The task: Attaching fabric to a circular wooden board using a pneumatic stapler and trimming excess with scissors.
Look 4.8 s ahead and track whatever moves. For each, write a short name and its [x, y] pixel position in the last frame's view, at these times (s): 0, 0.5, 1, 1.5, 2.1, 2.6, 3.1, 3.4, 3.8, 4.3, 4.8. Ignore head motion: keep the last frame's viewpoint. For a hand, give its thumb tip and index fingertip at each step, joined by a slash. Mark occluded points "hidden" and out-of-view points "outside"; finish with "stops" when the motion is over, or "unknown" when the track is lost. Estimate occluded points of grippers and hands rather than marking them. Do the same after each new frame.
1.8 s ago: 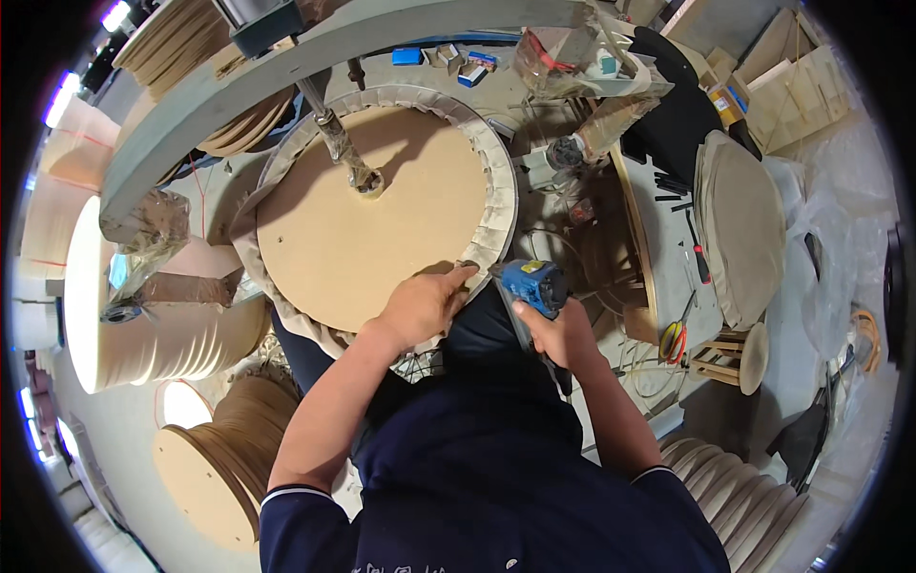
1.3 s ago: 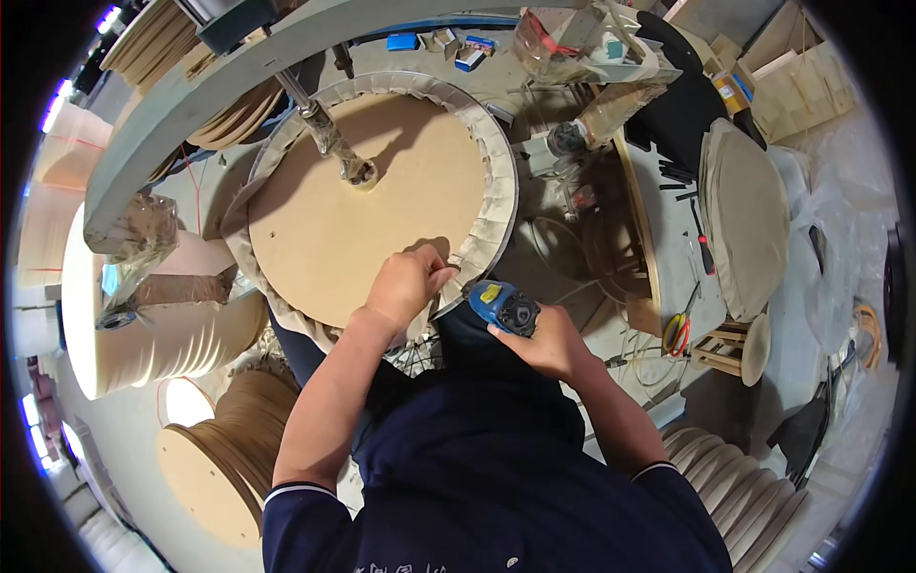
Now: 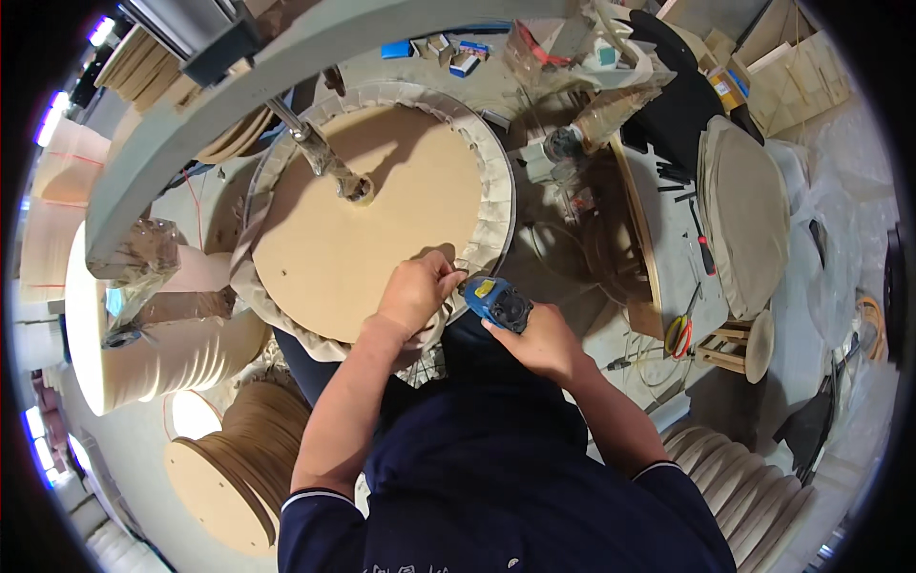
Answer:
blue pneumatic stapler: [497, 304] [508, 296] [549, 297] [555, 309] [552, 313] [551, 308] [566, 309] [554, 307] [552, 305] [550, 300] [552, 316]
round wooden board with fabric edge: [372, 219] [380, 239] [375, 230] stops
left hand: [459, 277]/[444, 278] [458, 294]/[447, 275] [409, 363]/[415, 358] [357, 343]/[371, 357] [437, 340]/[436, 324] [424, 307]/[418, 311] [405, 276]/[394, 283] [377, 365]/[359, 332] [363, 333]/[353, 330] [156, 315]/[128, 297] [170, 305]/[157, 293]
right hand: [489, 331]/[499, 315] [498, 315]/[505, 308] [535, 314]/[541, 332] [540, 328]/[541, 334] [536, 330]/[541, 343] [536, 324]/[540, 335] [552, 322]/[549, 323] [540, 320]/[544, 334] [542, 321]/[545, 329] [538, 314]/[542, 319] [535, 330]/[542, 348]

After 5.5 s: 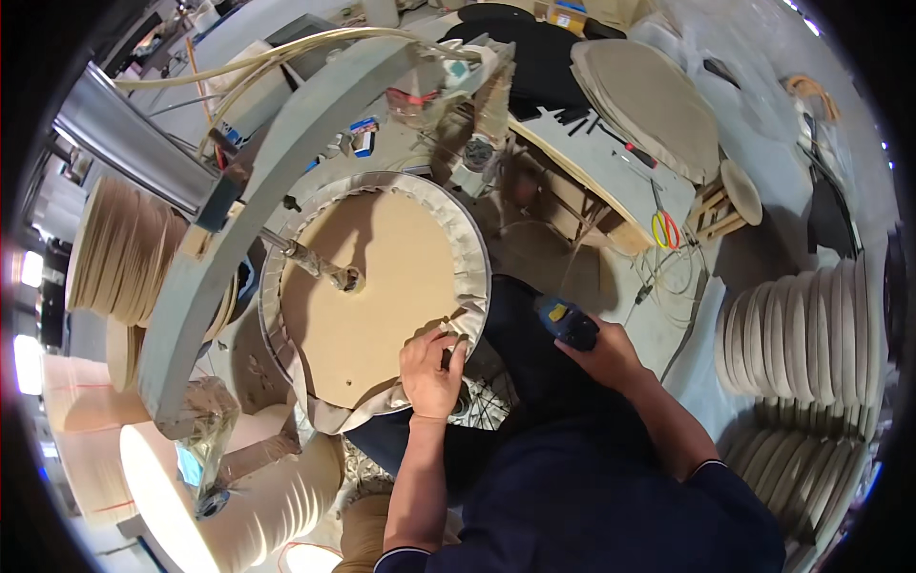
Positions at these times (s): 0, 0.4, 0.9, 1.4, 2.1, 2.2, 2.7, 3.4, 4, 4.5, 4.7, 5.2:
blue pneumatic stapler: [567, 324] [567, 316] [562, 290] [570, 281] [552, 284] [543, 284] [510, 285] [526, 291] [494, 297] [527, 295] [514, 304] [503, 283]
left hand: [462, 344]/[449, 333] [455, 342]/[446, 326] [461, 297]/[446, 301] [486, 295]/[459, 281] [474, 293]/[469, 282] [473, 293]/[466, 287] [465, 285]/[453, 294] [471, 306]/[464, 291] [460, 289]/[448, 301] [466, 308]/[458, 303] [460, 302]/[447, 308] [462, 285]/[449, 281]
right hand: [560, 343]/[568, 323] [561, 341]/[566, 316] [558, 311]/[563, 311] [564, 298]/[575, 311] [549, 305]/[557, 308] [541, 306]/[545, 300] [516, 302]/[513, 287] [531, 310]/[533, 301] [501, 316]/[505, 301] [530, 318]/[533, 309] [519, 325]/[519, 312] [508, 301]/[522, 302]

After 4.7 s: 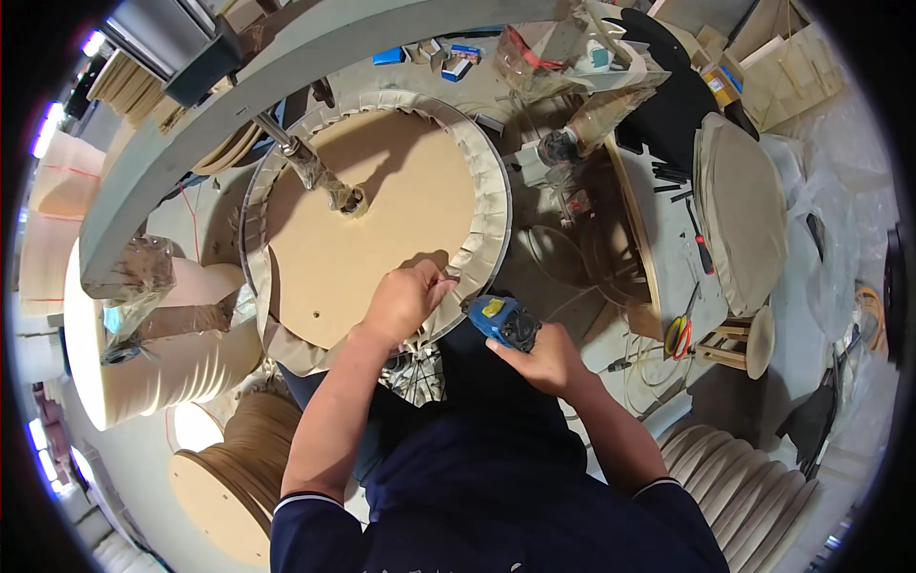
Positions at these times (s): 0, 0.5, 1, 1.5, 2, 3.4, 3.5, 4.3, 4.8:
blue pneumatic stapler: [502, 322] [504, 295] [499, 324] [503, 294] [503, 325] [481, 298] [482, 296] [486, 311] [523, 313]
left hand: [452, 286]/[436, 283] [463, 271]/[453, 258] [446, 288]/[431, 286] [460, 271]/[450, 258] [447, 290]/[431, 288] [451, 276]/[434, 276] [453, 274]/[438, 271] [448, 282]/[430, 283] [448, 303]/[451, 285]
right hand: [494, 347]/[502, 331] [498, 317]/[511, 323] [491, 349]/[499, 334] [497, 318]/[511, 326] [493, 351]/[499, 338] [475, 323]/[488, 312] [478, 321]/[492, 315] [475, 334]/[487, 320] [511, 333]/[529, 352]

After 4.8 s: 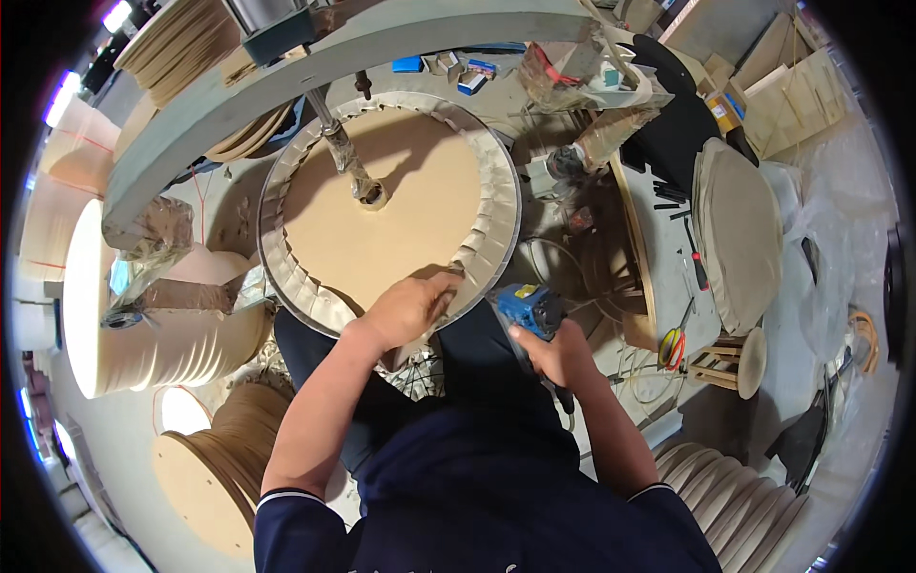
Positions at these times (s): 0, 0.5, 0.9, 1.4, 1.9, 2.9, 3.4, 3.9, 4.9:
blue pneumatic stapler: [527, 311] [495, 312] [526, 302] [491, 321] [526, 303] [526, 298] [495, 319] [516, 301] [512, 294]
left hand: [456, 296]/[459, 280] [455, 277]/[440, 278] [467, 287]/[466, 258] [451, 285]/[436, 284] [469, 296]/[470, 270] [473, 287]/[476, 254] [456, 282]/[439, 281] [475, 279]/[474, 250] [465, 270]/[458, 256]
right hand: [514, 329]/[530, 349] [482, 330]/[492, 318] [509, 322]/[522, 336] [481, 339]/[489, 327] [510, 321]/[524, 336] [510, 314]/[524, 332] [486, 338]/[495, 326] [505, 321]/[513, 315] [501, 309]/[516, 322]

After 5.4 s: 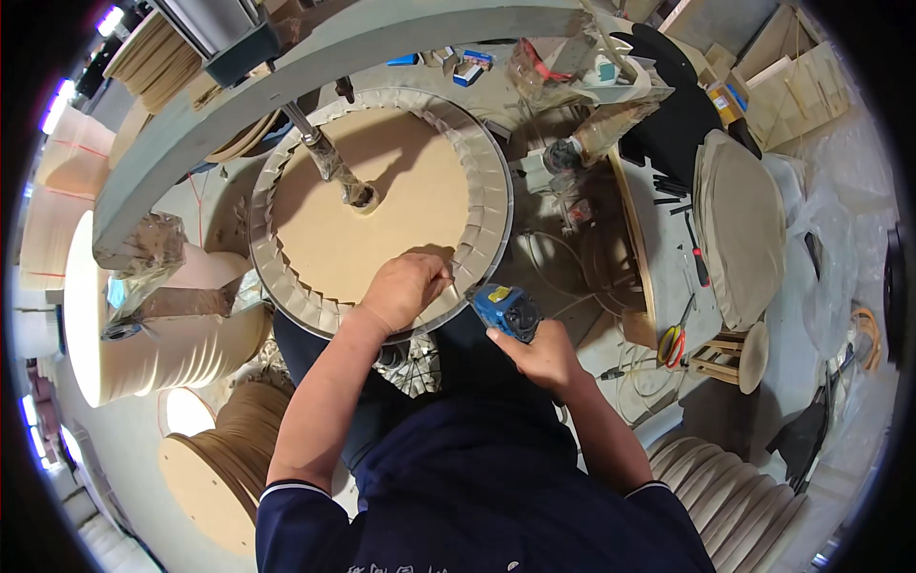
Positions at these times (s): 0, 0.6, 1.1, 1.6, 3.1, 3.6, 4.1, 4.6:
blue pneumatic stapler: [505, 312] [491, 294] [484, 318] [492, 301] [660, 273] stops
red and yellow scissors: [674, 337] [674, 337] [674, 337] [674, 337] [672, 332] [678, 349] [620, 334] [553, 326]
left hand: [446, 283]/[440, 278] [441, 272]/[440, 261] [434, 285]/[432, 280] [433, 274]/[431, 271] [410, 320]/[406, 315] [399, 338]/[398, 332] [390, 324]/[370, 293] [432, 304]/[428, 299]
right hand: [495, 335]/[502, 324] [482, 313]/[495, 310] [478, 340]/[488, 325] [485, 316]/[498, 316] [668, 341]/[676, 336] [681, 346]/[674, 348] [613, 325]/[622, 317] [539, 333]/[552, 323]

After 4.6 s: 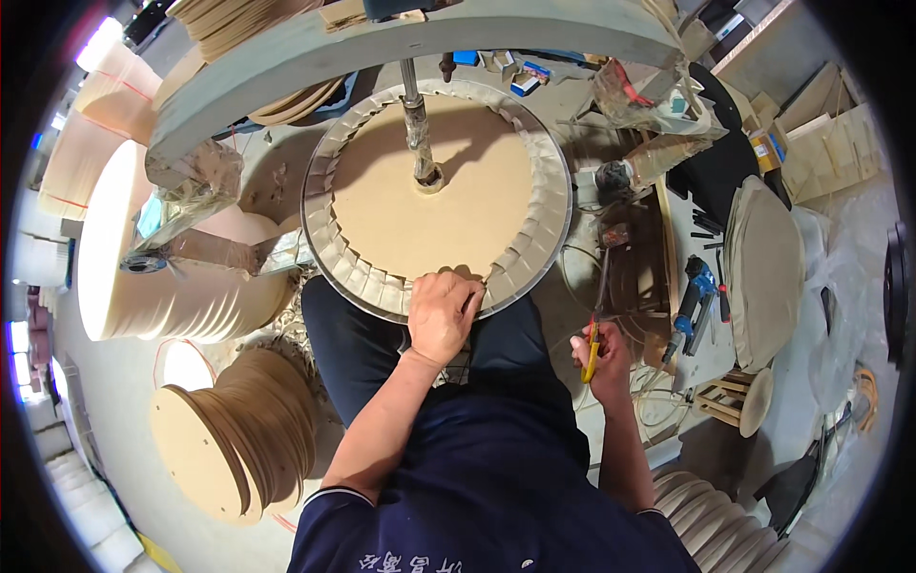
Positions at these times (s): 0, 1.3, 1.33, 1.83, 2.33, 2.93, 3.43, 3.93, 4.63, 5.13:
red and yellow scissors: [594, 332] [553, 341] [553, 341] [544, 295] [509, 267] [496, 283] [487, 297] [487, 306] [521, 307] [516, 305]
left hand: [479, 294]/[477, 289] [446, 313]/[443, 305] [446, 313]/[442, 303] [453, 299]/[445, 296] [434, 303]/[433, 297] [427, 297]/[426, 293] [429, 295]/[427, 292] [437, 292]/[435, 286] [457, 282]/[456, 281] [468, 274]/[466, 272]
right hand: [575, 340]/[587, 332] [545, 353]/[558, 338] [544, 353]/[557, 337] [550, 313]/[555, 284] [536, 283]/[529, 248] [520, 291]/[523, 266] [505, 309]/[514, 279] [497, 321]/[508, 288] [521, 318]/[534, 285] [510, 310]/[522, 281]

